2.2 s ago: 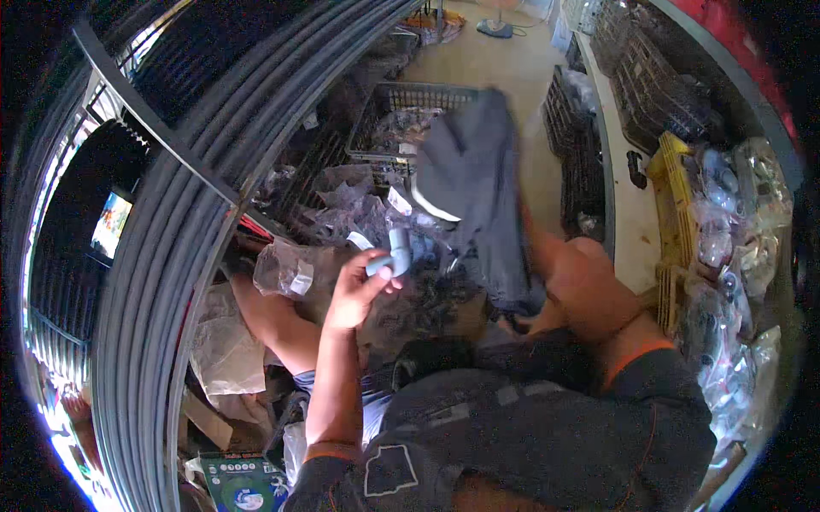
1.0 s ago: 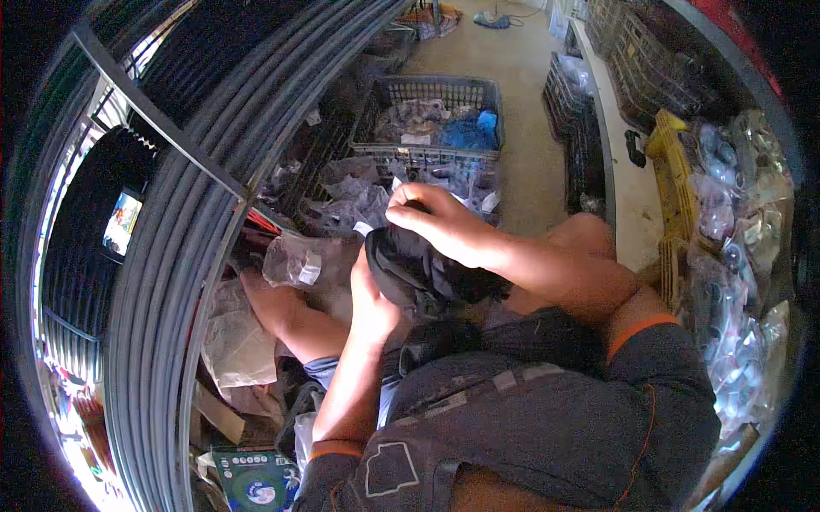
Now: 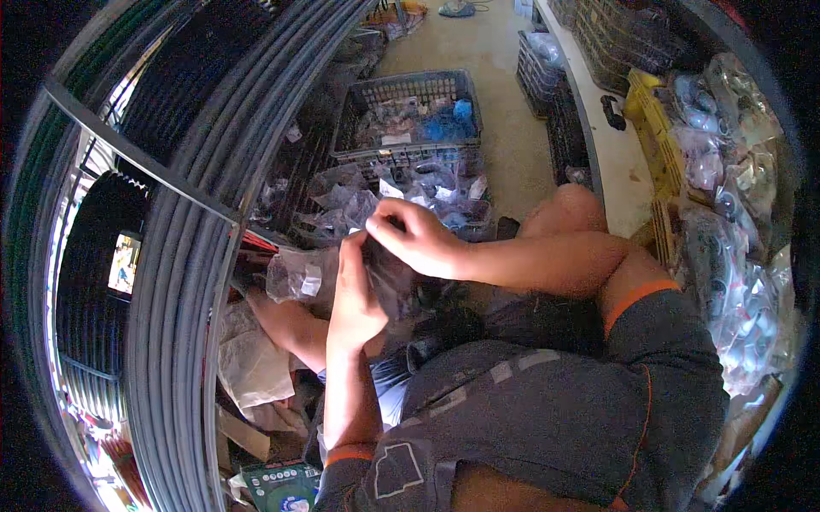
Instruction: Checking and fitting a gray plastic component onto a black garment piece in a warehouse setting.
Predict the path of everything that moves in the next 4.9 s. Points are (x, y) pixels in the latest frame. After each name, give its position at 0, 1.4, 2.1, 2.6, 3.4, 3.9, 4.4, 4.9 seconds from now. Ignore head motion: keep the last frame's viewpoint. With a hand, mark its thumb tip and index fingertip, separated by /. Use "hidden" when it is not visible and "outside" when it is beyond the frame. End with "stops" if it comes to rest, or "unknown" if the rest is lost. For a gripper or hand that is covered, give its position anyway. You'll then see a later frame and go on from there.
black cloth garment: (404, 275) (386, 253) (402, 303) (375, 252) (375, 251) (394, 250) (403, 241) (400, 263)
left hand: (396, 278)/(373, 241) (363, 240)/(369, 232) (336, 259)/(340, 242) (365, 261)/(342, 234) (369, 269)/(362, 248) (388, 257)/(379, 239) (393, 252)/(382, 230) (377, 271)/(388, 267)
right hand: (372, 232)/(384, 234) (405, 274)/(407, 255) (390, 283)/(376, 285) (368, 253)/(348, 221) (387, 240)/(369, 222) (381, 230)/(372, 217) (379, 204)/(374, 220) (382, 229)/(371, 216)

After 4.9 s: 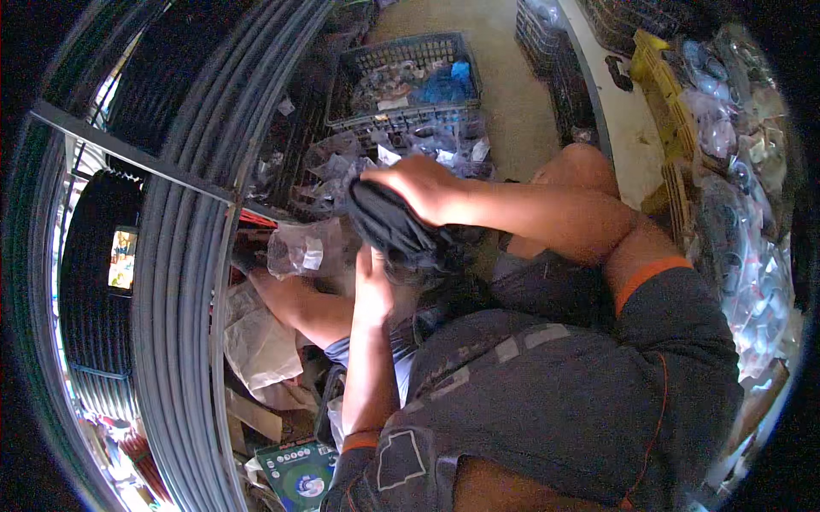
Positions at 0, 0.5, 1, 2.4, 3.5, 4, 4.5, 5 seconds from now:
black cloth garment: (401, 230) (413, 118) (433, 93) (401, 164) (405, 238) (409, 243) (416, 249) (420, 260)
gray plastic elbow fitting: hidden hidden hidden (383, 214) hidden (351, 219) (354, 215) (357, 212)
left hand: (377, 240)/(388, 235) (269, 255)/(261, 264) (292, 248)/(280, 247) (363, 206)/(379, 204) (347, 199)/(336, 183) (322, 198)/(350, 203) (357, 202)/(364, 199) (359, 208)/(359, 199)
right hand: (379, 196)/(367, 183) (436, 61)/(409, 70) (482, 20)/(449, 26) (392, 153)/(363, 155) (379, 202)/(376, 202) (393, 212)/(386, 205) (410, 219)/(408, 214) (405, 244)/(387, 234)

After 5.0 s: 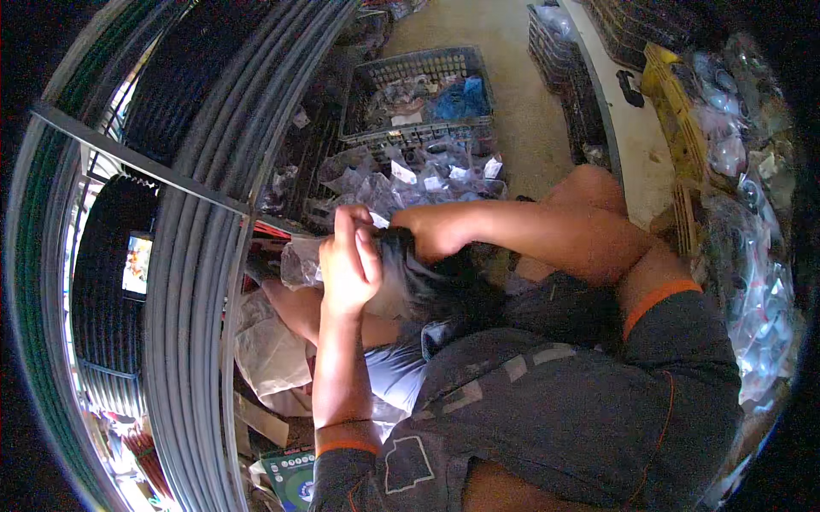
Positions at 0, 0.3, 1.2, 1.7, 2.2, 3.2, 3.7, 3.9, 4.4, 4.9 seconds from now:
black cloth garment: (429, 279) (390, 232) (411, 254) (437, 264) (413, 254) (389, 184) (391, 156) (425, 123) (441, 111) (507, 102)
gray plastic elbow fitting: (368, 232) (369, 230) (362, 204) (369, 230) (368, 242) (282, 267) hidden hidden hidden hidden
left hand: (369, 229)/(370, 220) (348, 218)/(361, 213) (377, 233)/(363, 206) (384, 234)/(364, 213) (382, 244)/(361, 217) (278, 276)/(271, 281) (331, 249)/(337, 252) (423, 261)/(419, 258) (439, 279)/(432, 276) (439, 272)/(436, 268)
right hand: (415, 263)/(397, 253) (405, 227)/(399, 213) (383, 233)/(371, 200) (396, 226)/(383, 212) (405, 233)/(398, 222) (404, 121)/(377, 142) (411, 107)/(383, 120) (449, 92)/(410, 79) (415, 144)/(402, 89) (535, 59)/(488, 43)

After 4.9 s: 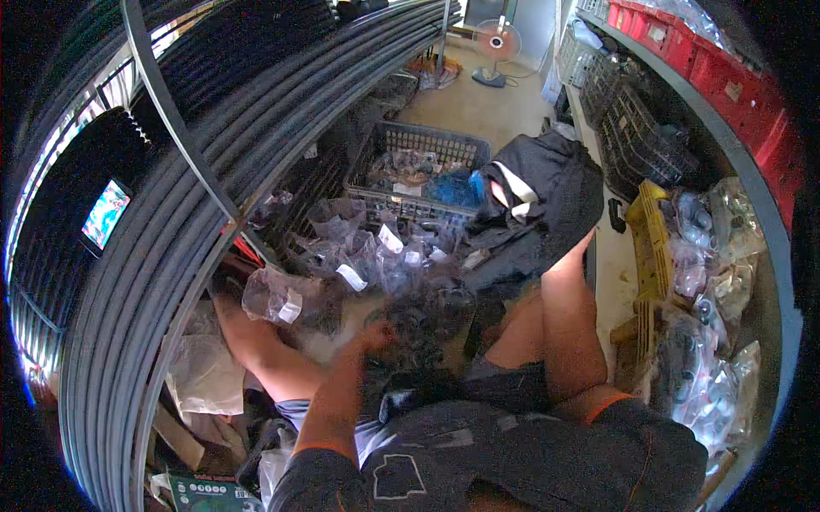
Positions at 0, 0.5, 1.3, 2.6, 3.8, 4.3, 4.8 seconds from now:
black cloth garment: (536, 211) (404, 286) (388, 304) (425, 300) (443, 289) (416, 327) (419, 308)
gray plastic elbow fitting: hidden (358, 258) (360, 274) hidden (340, 272) (386, 287) (370, 282)
left hand: (394, 342)/(392, 337) (359, 269)/(360, 263) (352, 280)/(349, 274) (395, 268)/(394, 272) (325, 289)/(343, 265) (394, 310)/(380, 272) (360, 292)/(358, 282)
right hand: (570, 182)/(538, 157) (403, 300)/(411, 225) (394, 292)/(386, 272) (417, 248)/(406, 244) (445, 232)/(408, 241) (384, 284)/(365, 281) (378, 306)/(367, 268)

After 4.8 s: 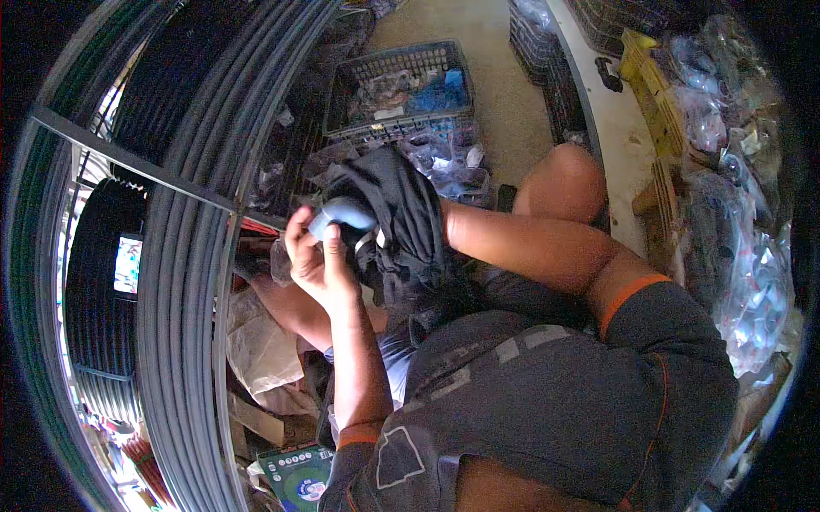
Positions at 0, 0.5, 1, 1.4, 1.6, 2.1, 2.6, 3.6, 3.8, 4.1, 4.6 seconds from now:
black cloth garment: (400, 224) (382, 229) (394, 226) (371, 205) (391, 196) (392, 177) hidden hidden hidden hidden hidden
gray plastic elbow fitting: (341, 215) (344, 215) (346, 220) (341, 203) (359, 196) (310, 219) (270, 260) hidden hidden hidden hidden
left hand: (334, 228)/(330, 219) (343, 229)/(356, 226) (345, 234)/(355, 223) (343, 212)/(356, 211) (356, 214)/(366, 210) (299, 237)/(302, 232) (263, 260)/(260, 273) (441, 273)/(435, 262) (442, 272)/(436, 261) (442, 271)/(437, 261) (381, 221)/(384, 207)
right hand: (359, 234)/(336, 203) (366, 220)/(362, 209) (364, 224)/(343, 192) (369, 205)/(357, 186) (373, 172)/(371, 178) (383, 164)/(386, 158) unknown

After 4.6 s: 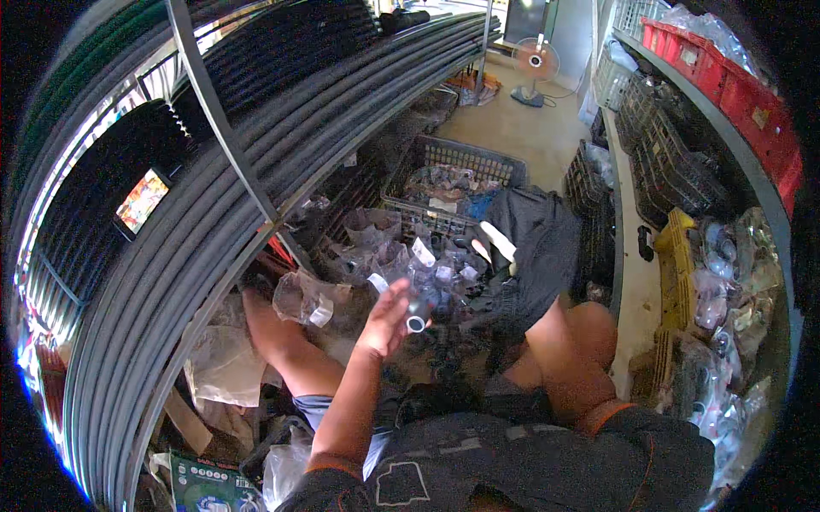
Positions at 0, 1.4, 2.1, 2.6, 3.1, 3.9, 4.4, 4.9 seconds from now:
black cloth garment: hidden (444, 344) (426, 304) (430, 296) (429, 297) (441, 344) (461, 287) (447, 313)
gray plastic elbow fitting: (416, 314) (430, 300) (410, 298) hidden hidden hidden (386, 279) (420, 285)
left hand: (411, 305)/(415, 293) (432, 300)/(419, 279) (397, 298)/(414, 290) (418, 298)/(414, 284) (415, 296)/(418, 296) (417, 296)/(419, 290) (380, 296)/(376, 269) (411, 301)/(405, 278)

